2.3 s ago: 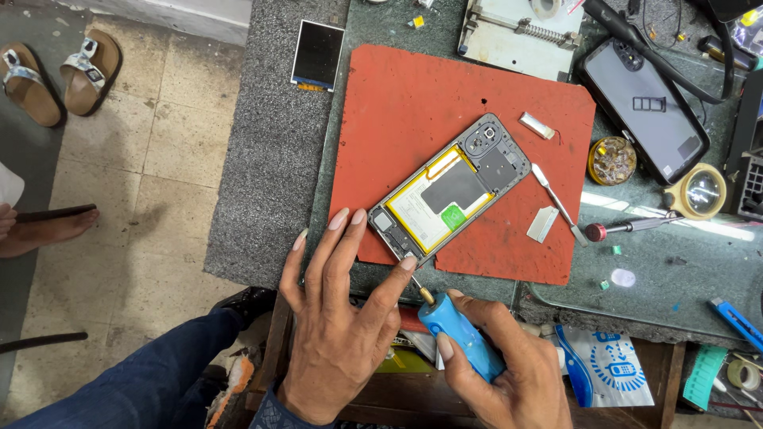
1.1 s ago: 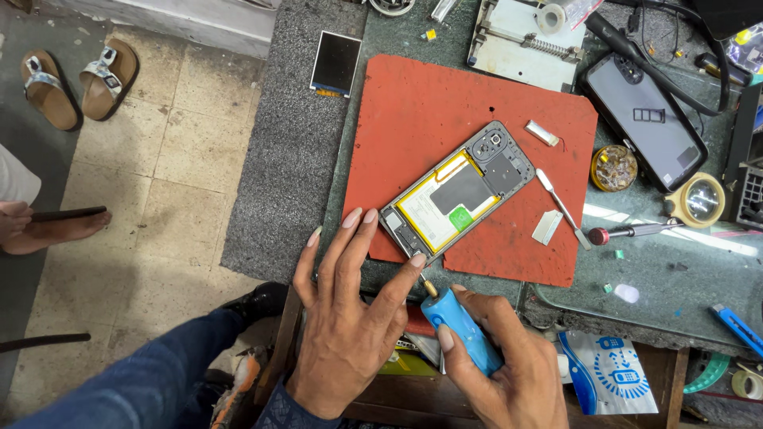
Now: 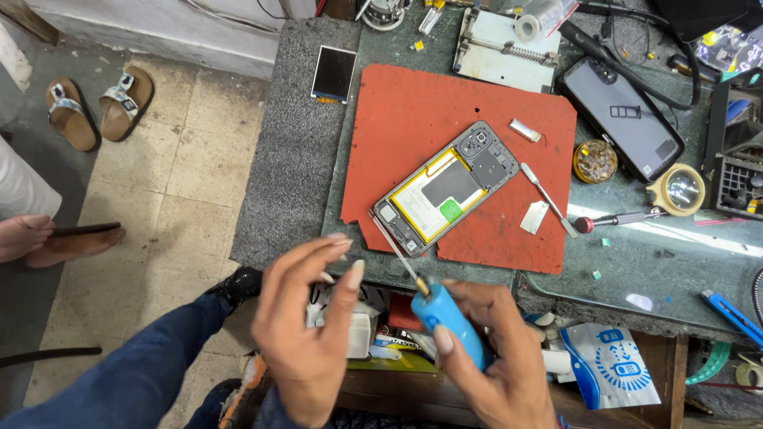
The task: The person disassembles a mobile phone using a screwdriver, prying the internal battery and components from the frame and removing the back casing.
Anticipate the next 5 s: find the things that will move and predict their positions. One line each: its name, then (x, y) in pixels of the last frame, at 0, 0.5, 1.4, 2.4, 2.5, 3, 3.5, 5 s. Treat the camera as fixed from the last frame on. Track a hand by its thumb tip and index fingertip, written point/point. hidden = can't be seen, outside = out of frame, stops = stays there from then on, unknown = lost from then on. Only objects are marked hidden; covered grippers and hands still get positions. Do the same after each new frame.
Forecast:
opened phone with exposed battery: (445, 189) (445, 189) (445, 189) (442, 181) (441, 181) (439, 179) (439, 178) (457, 179)
blue electric screwdriver tool: (448, 324) (424, 354) (468, 321) (473, 319) (472, 317) (466, 311) (468, 310) (488, 324)
left hand: (359, 274)/(340, 244) (319, 266)/(318, 267) (256, 217)/(211, 184) (416, 287)/(407, 240) (415, 287)/(406, 241) (416, 287)/(407, 242) (417, 289)/(408, 241) (371, 216)/(363, 195)
right hand: (435, 331)/(448, 286) (416, 368)/(421, 317) (447, 321)/(457, 280) (459, 326)/(467, 291) (457, 324)/(466, 286) (450, 316)/(463, 279) (452, 314)/(465, 277) (475, 325)/(494, 295)

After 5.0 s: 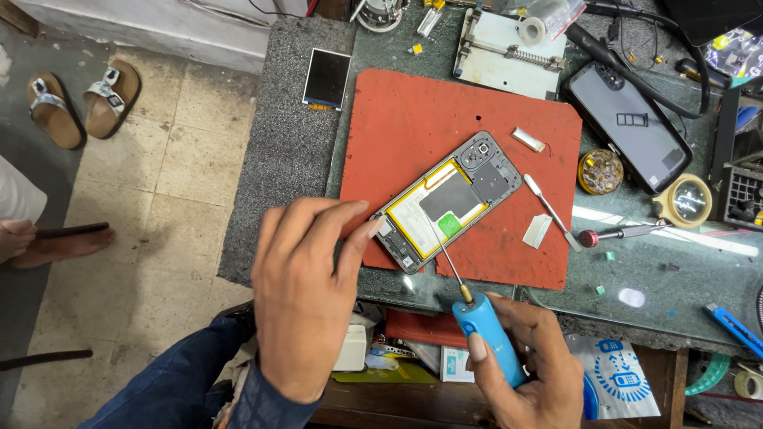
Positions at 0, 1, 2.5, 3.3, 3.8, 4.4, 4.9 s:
opened phone with exposed battery: (446, 203) (446, 203) (446, 203) (498, 227) (493, 222) (491, 224) (498, 223)
blue electric screwdriver tool: (488, 337) (504, 338) (542, 350) (561, 320) (564, 312) (556, 321) (554, 332)
left hand: (368, 229)/(359, 207) (274, 183)/(214, 137) (472, 273)/(451, 238) (515, 284)/(499, 199) (507, 265)/(531, 211) (481, 265)/(534, 221) (488, 276)/(546, 241)
right hand: (475, 339)/(494, 307) (496, 341)/(507, 303) (541, 344)/(551, 308) (536, 315)/(567, 280) (541, 310)/(570, 276) (536, 319)/(564, 289) (538, 331)/(560, 301)

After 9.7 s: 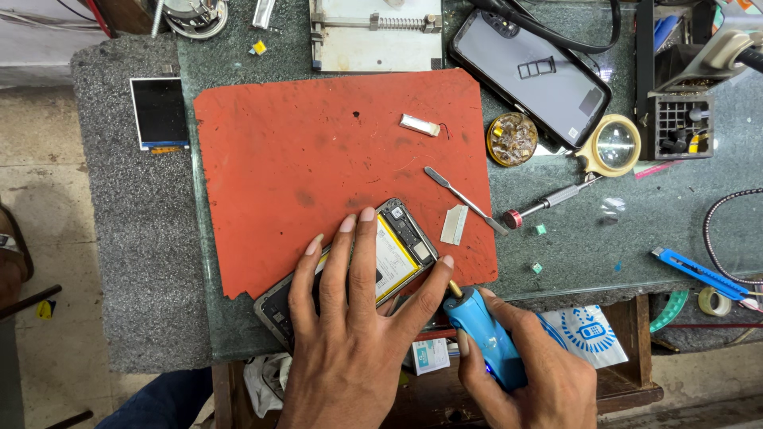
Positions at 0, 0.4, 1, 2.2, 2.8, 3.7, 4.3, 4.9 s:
opened phone with exposed battery: (347, 276) (348, 277) (346, 276) (334, 267) (324, 275) stops
blue electric screwdriver tool: (485, 336) (485, 335) (481, 332) (515, 328) (514, 317) (504, 325) stops
left hand: (404, 305)/(445, 259) (401, 303)/(444, 256) (403, 305)/(443, 258) (370, 309)/(403, 235) (393, 288)/(439, 223) (397, 287)/(441, 227) (398, 289)/(438, 234) (398, 287)/(437, 235)
right hand: (467, 340)/(490, 300) (465, 338)/(489, 298) (462, 334)/(487, 294) (493, 325)/(520, 283) (497, 327)/(511, 275) (485, 330)/(503, 277) (486, 330)/(503, 277) (489, 335)/(505, 282)

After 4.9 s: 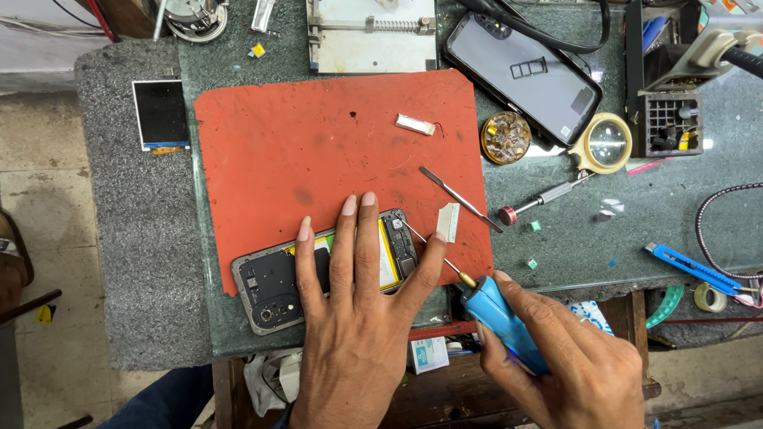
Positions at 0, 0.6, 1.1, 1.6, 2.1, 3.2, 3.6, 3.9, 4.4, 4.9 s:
blue electric screwdriver tool: (504, 322) (502, 322) (509, 314) (529, 322) (474, 410) (453, 395) (445, 384) (444, 383) (445, 394) (388, 361)
left hand: (399, 283)/(436, 231) (400, 286)/(438, 231) (398, 286)/(442, 226) (428, 290)/(409, 217) (355, 341)/(354, 336) (160, 292)/(129, 272) (251, 250)/(216, 251) (207, 251)/(206, 243) (210, 256)/(222, 248) (300, 346)/(276, 279)
right hand: (488, 331)/(503, 278) (482, 330)/(502, 276) (489, 322)/(506, 268) (510, 325)/(530, 272) (455, 411)/(474, 371) (438, 399)/(455, 354) (430, 381)/(448, 340) (431, 380)/(449, 340) (426, 389)/(444, 346) (377, 375)/(382, 314)

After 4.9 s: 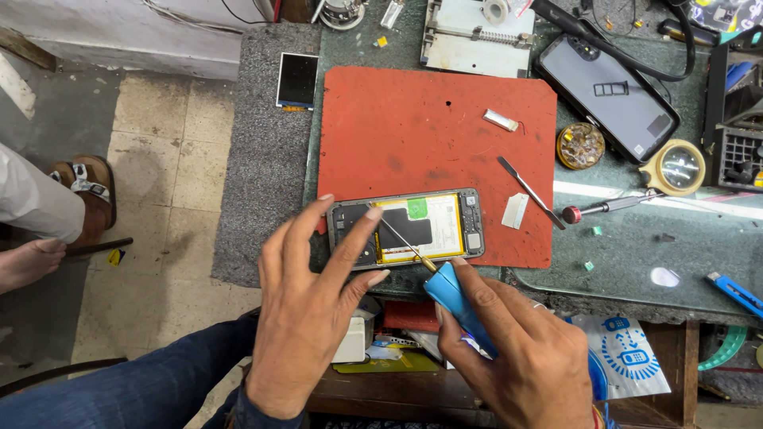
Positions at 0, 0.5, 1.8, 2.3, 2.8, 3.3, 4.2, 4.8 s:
blue electric screwdriver tool: (458, 305) (448, 302) (443, 299) (445, 304) (438, 304) (438, 307) (472, 314) (464, 325)
left hand: (383, 280)/(377, 217) (378, 280)/(392, 232) (377, 278)/(387, 229) (379, 281)/(388, 234) (380, 284)/(387, 236) (381, 284)/(372, 225) (324, 198)/(323, 197) (267, 204)/(230, 170)
right hand: (444, 319)/(459, 262) (435, 316)/(447, 260) (428, 312)/(442, 256) (428, 316)/(442, 261) (423, 316)/(437, 262) (422, 318)/(437, 263) (451, 315)/(479, 272) (451, 328)/(478, 287)

